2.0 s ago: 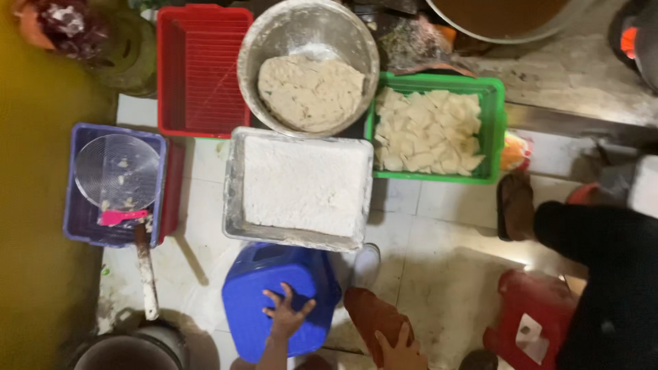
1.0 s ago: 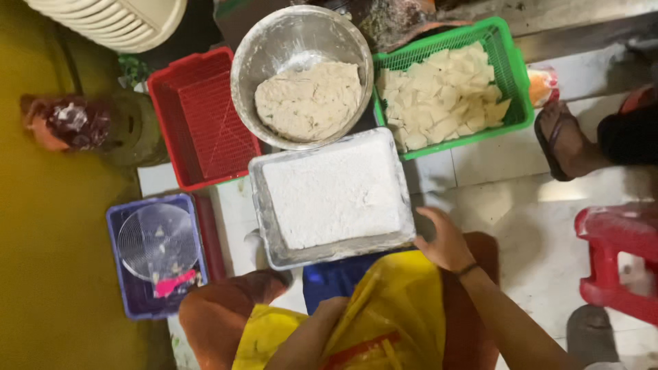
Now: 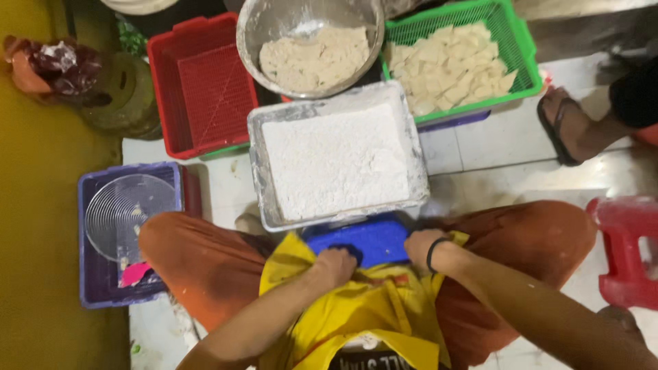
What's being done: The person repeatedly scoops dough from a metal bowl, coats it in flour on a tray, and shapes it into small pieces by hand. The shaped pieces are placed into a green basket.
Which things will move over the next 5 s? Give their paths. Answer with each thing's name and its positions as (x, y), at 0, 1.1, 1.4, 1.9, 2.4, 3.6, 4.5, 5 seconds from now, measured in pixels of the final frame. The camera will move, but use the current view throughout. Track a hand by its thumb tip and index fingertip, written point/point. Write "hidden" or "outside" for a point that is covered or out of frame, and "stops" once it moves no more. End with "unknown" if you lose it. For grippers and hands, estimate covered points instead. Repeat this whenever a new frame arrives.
left hand: (350, 270)/(346, 275) (342, 146)/(335, 125) (345, 147)/(336, 129) (348, 154)/(336, 139) (345, 97)/(342, 105) (348, 166)/(340, 154) (335, 128)/(324, 114) (322, 122)/(318, 110)
right hand: (419, 269)/(420, 260) (347, 145)/(351, 123) (350, 147)/(352, 121) (353, 152)/(360, 137) (352, 130)/(375, 116) (349, 145)/(362, 136) (327, 20)/(341, 19) (329, 63)/(349, 57)

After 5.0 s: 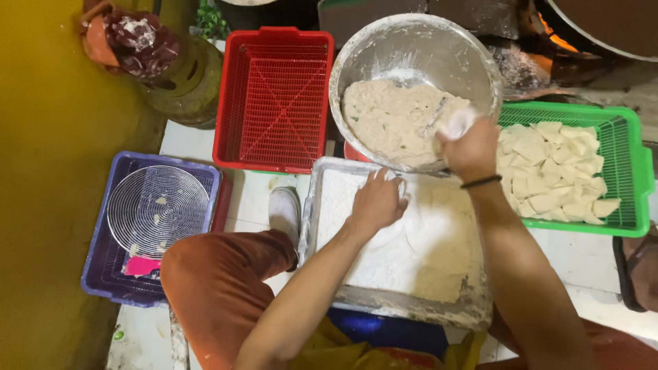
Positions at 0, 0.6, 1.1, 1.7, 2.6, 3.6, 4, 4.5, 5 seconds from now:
long-handled wire skimmer: (156, 234) (156, 234) (139, 268) (153, 280) (214, 40) (359, 56) (355, 50) stops
flour-coated metal spoon: (436, 116) hidden hidden hidden hidden hidden hidden (442, 122) (425, 128)
left hand: (406, 209)/(402, 189) (233, 189)/(217, 166) (117, 345)/(104, 337) (157, 357)/(153, 361) (243, 114)/(250, 111) (400, 214)/(393, 197) (389, 228)/(383, 208) (387, 236)/(381, 224) (387, 241)/(384, 227)
right hand: (433, 143)/(457, 142) (247, 166)/(235, 137) (122, 322)/(128, 313) (137, 332)/(155, 311) (164, 68)/(135, 30) (405, 72)/(413, 44) (435, 117)/(437, 124) (466, 136)/(471, 142) (442, 146)/(449, 146)

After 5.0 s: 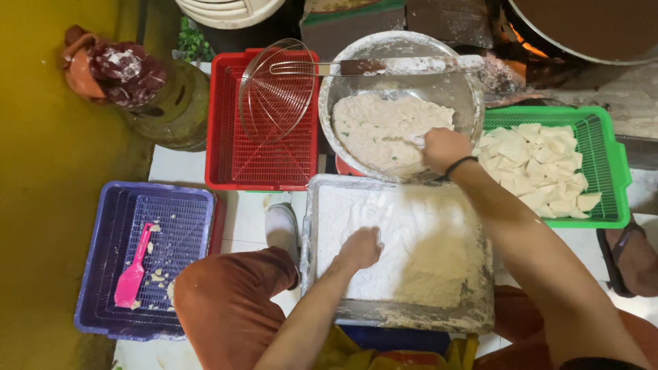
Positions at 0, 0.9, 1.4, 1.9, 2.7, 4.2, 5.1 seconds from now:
flour-coated metal spoon: (409, 140) (418, 157) (409, 159) (429, 156) (436, 179) (428, 149) (428, 149)
small portion of dough: hidden hidden (396, 162) (404, 155) (386, 183) (403, 219) (404, 238)
left hand: (381, 252)/(377, 238) (392, 253)/(381, 227) (382, 246)/(374, 219) (405, 229)/(399, 215) (381, 180)/(386, 176) (377, 200)/(391, 192) (395, 198)/(420, 177)
right hand: (426, 157)/(433, 156) (425, 169)/(434, 167) (419, 170)/(423, 165) (438, 166)/(452, 160) (456, 191)/(461, 187) (414, 231)/(423, 221) (415, 282)/(416, 241)

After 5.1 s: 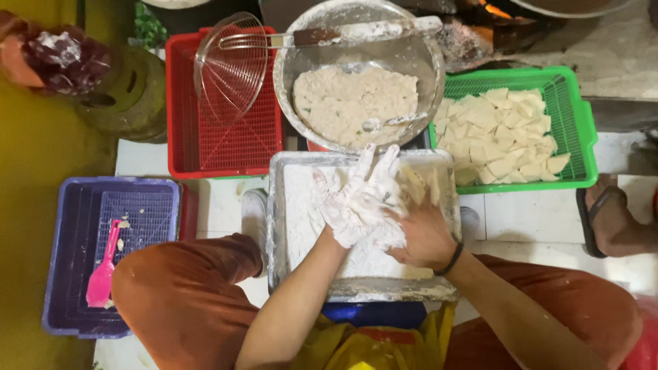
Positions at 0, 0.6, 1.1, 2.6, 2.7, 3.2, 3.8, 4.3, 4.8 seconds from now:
small portion of dough: (360, 209) (356, 206) (355, 205) (368, 198) (372, 198) (376, 193) (366, 193) (353, 207) (347, 196)
pale triangular tofu slice: hidden hidden hidden hidden hidden hidden (461, 131) (359, 212) hidden
left hand: (343, 165)/(370, 142) (367, 217)/(368, 138) (339, 169)/(368, 145) (342, 159)/(371, 139) (346, 151)/(374, 132) (350, 139)/(370, 122) (347, 171)/(365, 137) (323, 175)/(352, 154) (355, 183)/(348, 181)
right hand: (375, 255)/(377, 213) (371, 272)/(367, 229) (359, 273)/(358, 225) (468, 138)/(484, 136) (463, 145)/(477, 140) (452, 130)/(462, 130) (476, 128)/(469, 123) (360, 240)/(364, 225) (372, 200)/(382, 185)

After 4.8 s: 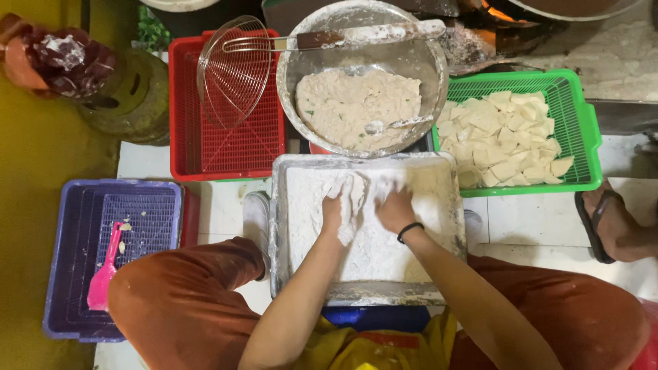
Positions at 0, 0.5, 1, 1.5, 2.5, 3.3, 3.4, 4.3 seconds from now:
small portion of dough: (352, 195) (388, 211) (384, 203) (408, 193) (388, 203) (398, 207) (402, 204) (415, 195)
left hand: (359, 183)/(352, 181) (372, 204)/(374, 189) (381, 209)/(393, 195) (375, 177)/(407, 160) (373, 175)/(388, 163) (358, 201)/(367, 167) (368, 206)/(374, 186) (364, 186)/(389, 169)
right hand: (375, 201)/(385, 185) (431, 188)/(422, 196) (390, 214)/(394, 195) (446, 191)/(417, 181) (377, 218)/(386, 203) (421, 205)/(423, 189) (444, 201)/(419, 188) (411, 198)/(407, 192)

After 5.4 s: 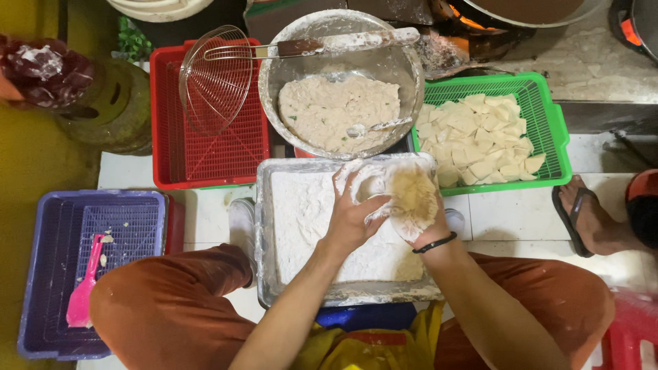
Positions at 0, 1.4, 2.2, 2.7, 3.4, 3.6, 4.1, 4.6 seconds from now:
small portion of dough: (376, 189) (378, 195) (382, 201) (377, 206) (377, 214) (374, 210) (371, 211) (397, 197)
left hand: (389, 220)/(387, 209) (394, 227)/(385, 204) (393, 211)/(384, 182) (365, 183)/(373, 172) (330, 204)/(330, 158) (330, 194)/(340, 180) (340, 200)/(342, 180) (384, 216)/(354, 188)
right hand: (423, 178)/(401, 170) (414, 187)/(402, 184) (415, 194)/(393, 189) (404, 195)/(383, 189) (406, 207)/(386, 196) (416, 216)/(389, 201) (394, 220)/(405, 208) (412, 199)/(399, 195)

